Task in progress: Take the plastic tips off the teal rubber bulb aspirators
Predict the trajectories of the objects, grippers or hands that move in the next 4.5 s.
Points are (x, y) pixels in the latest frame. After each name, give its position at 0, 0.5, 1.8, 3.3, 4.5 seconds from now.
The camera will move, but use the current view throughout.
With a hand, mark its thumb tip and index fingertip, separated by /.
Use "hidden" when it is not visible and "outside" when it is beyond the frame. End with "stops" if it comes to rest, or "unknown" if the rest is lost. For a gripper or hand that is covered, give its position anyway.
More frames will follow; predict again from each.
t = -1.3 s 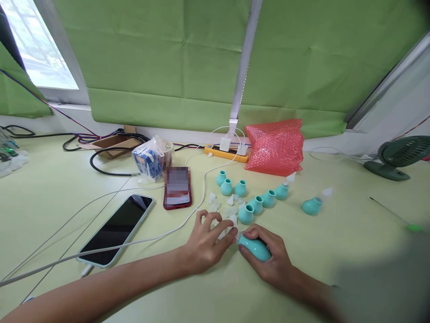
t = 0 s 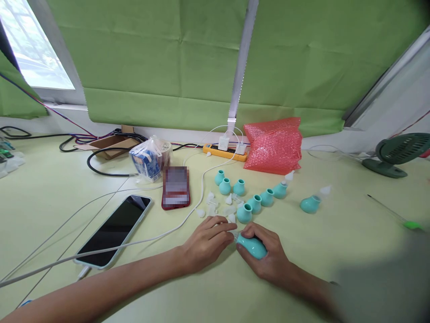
teal rubber bulb: (253, 247) (252, 246) (250, 269) (269, 209) (268, 216)
clear plastic aspirator tube: (236, 236) (235, 235) (228, 264) hidden hidden
white plastic nozzle tip: (290, 177) (290, 177) (290, 177) (290, 177) (304, 173)
left hand: (231, 238)/(234, 242) (228, 245)/(230, 250) (245, 269)/(225, 268) (231, 250)/(240, 244) (229, 251)/(239, 243)
right hand: (242, 246)/(247, 241) (241, 243)/(246, 240) (243, 276)/(237, 260) (276, 203)/(275, 203) (280, 184)/(284, 173)

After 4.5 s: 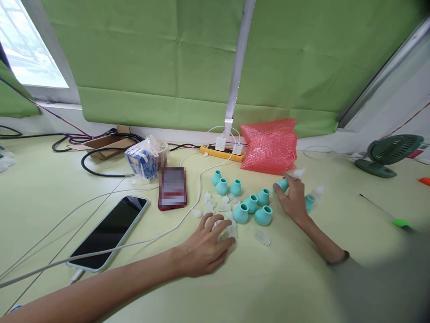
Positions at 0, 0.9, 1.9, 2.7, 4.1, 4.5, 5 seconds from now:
teal rubber bulb: (282, 186) (254, 270) (251, 243) (252, 247) (253, 266) (247, 256) (244, 261)
white plastic nozzle tip: (299, 173) (229, 252) hidden hidden hidden hidden hidden
clear plastic aspirator tube: hidden (237, 264) (233, 235) (233, 234) (229, 255) (224, 247) (227, 260)
left hand: (226, 251)/(236, 243) (230, 231)/(223, 266) (229, 235)/(230, 232) (226, 236)/(226, 237) (218, 212)/(220, 213) (221, 223)/(226, 216) (242, 269)/(222, 256)
right hand: (276, 184)/(280, 174) (253, 289)/(246, 290) (241, 242)/(240, 229) (243, 246)/(243, 233) (246, 268)/(240, 264) (238, 261)/(236, 248) (234, 267)/(229, 258)

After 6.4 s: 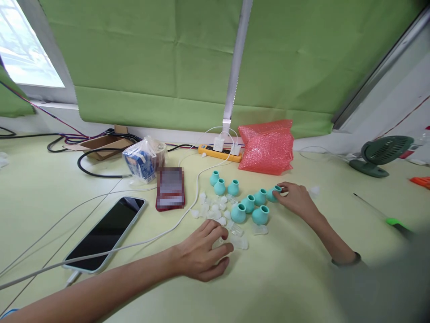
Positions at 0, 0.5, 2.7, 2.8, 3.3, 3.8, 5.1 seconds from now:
teal rubber bulb: (299, 201) (300, 200) (210, 227) (209, 228) (208, 224) (209, 231) (208, 232)
left hand: (226, 259)/(232, 252) (224, 254)/(231, 246) (214, 227)/(217, 208) (215, 229)/(218, 209) (213, 225)/(215, 206) (214, 233)/(217, 215) (217, 227)/(220, 222)
right hand: (273, 192)/(275, 188) (304, 188)/(308, 186) unknown

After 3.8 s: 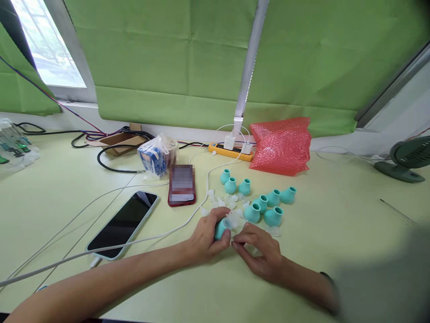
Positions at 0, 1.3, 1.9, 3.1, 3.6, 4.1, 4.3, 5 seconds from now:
teal rubber bulb: (221, 229) (220, 229) (219, 228) (232, 241) (229, 239) (227, 218) (231, 219) (261, 186)
clear plastic aspirator tube: (232, 221) (230, 219) (229, 216) hidden (254, 210) hidden hidden hidden
left hand: (226, 230)/(230, 213) (229, 225)/(231, 220) (229, 221)/(229, 222) (245, 248)/(238, 240) (241, 250)/(240, 234) (235, 226)/(230, 210) (235, 228)/(228, 213) (246, 199)/(255, 199)
right hand: (236, 242)/(234, 244) (250, 232)/(237, 229) (242, 219)/(240, 225) (238, 234)/(248, 247) (255, 198)/(258, 216) (237, 228)/(234, 206) (236, 228)/(233, 216) (264, 182)/(259, 174)

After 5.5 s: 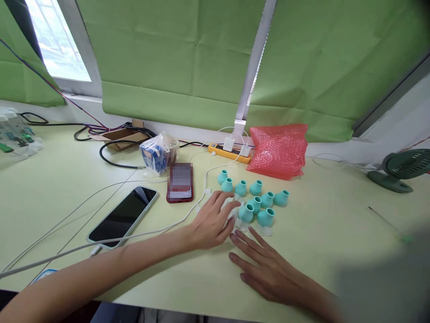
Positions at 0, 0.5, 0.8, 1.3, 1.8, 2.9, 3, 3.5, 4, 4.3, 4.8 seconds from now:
teal rubber bulb: (246, 214) (246, 214) (246, 214) (242, 214) (257, 206) (256, 177) stops
pile of translucent plastic tips: (234, 217) (227, 216) (227, 222) (230, 228) (233, 232) (229, 222) (230, 219) (228, 216) (228, 216) (231, 209) (229, 206)
left hand: (232, 220)/(239, 208) (220, 243)/(217, 208) (232, 255)/(224, 202) (235, 222)/(238, 202) (247, 218)/(252, 208) (226, 201)/(225, 188) (225, 199)/(226, 188) (222, 213)/(232, 207) (223, 231)/(227, 209) (227, 218)/(235, 211) (224, 218)/(226, 216)
right hand: (247, 277)/(231, 261) (255, 275)/(249, 241) (245, 271)/(238, 239) (240, 223)/(236, 207) (258, 211)/(257, 200) (237, 256)/(227, 227) (226, 277)/(215, 243) (226, 222)/(226, 201) (230, 244)/(225, 224) (229, 238)/(225, 224) (230, 224)/(227, 216)

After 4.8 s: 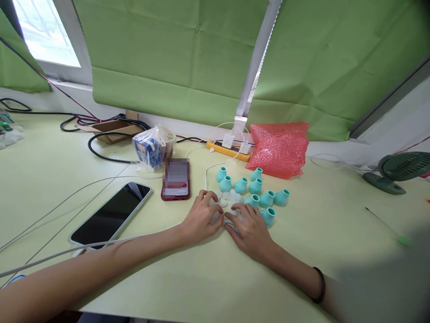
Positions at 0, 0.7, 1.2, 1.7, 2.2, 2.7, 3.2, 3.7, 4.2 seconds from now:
left hand: (223, 217)/(224, 215) (228, 232)/(221, 225) (224, 230)/(225, 218) (220, 229)/(226, 214) (232, 242)/(229, 225) (232, 242)/(231, 221) (232, 239)/(230, 221) (232, 240)/(231, 220) (233, 246)/(234, 224)
right hand: (228, 223)/(225, 215) (232, 224)/(230, 226) (235, 230)/(234, 231) (237, 227)/(236, 229) (235, 232)/(233, 232) (235, 232)/(230, 227) (236, 234)/(226, 227) (233, 238)/(227, 225) (234, 234)/(228, 227)

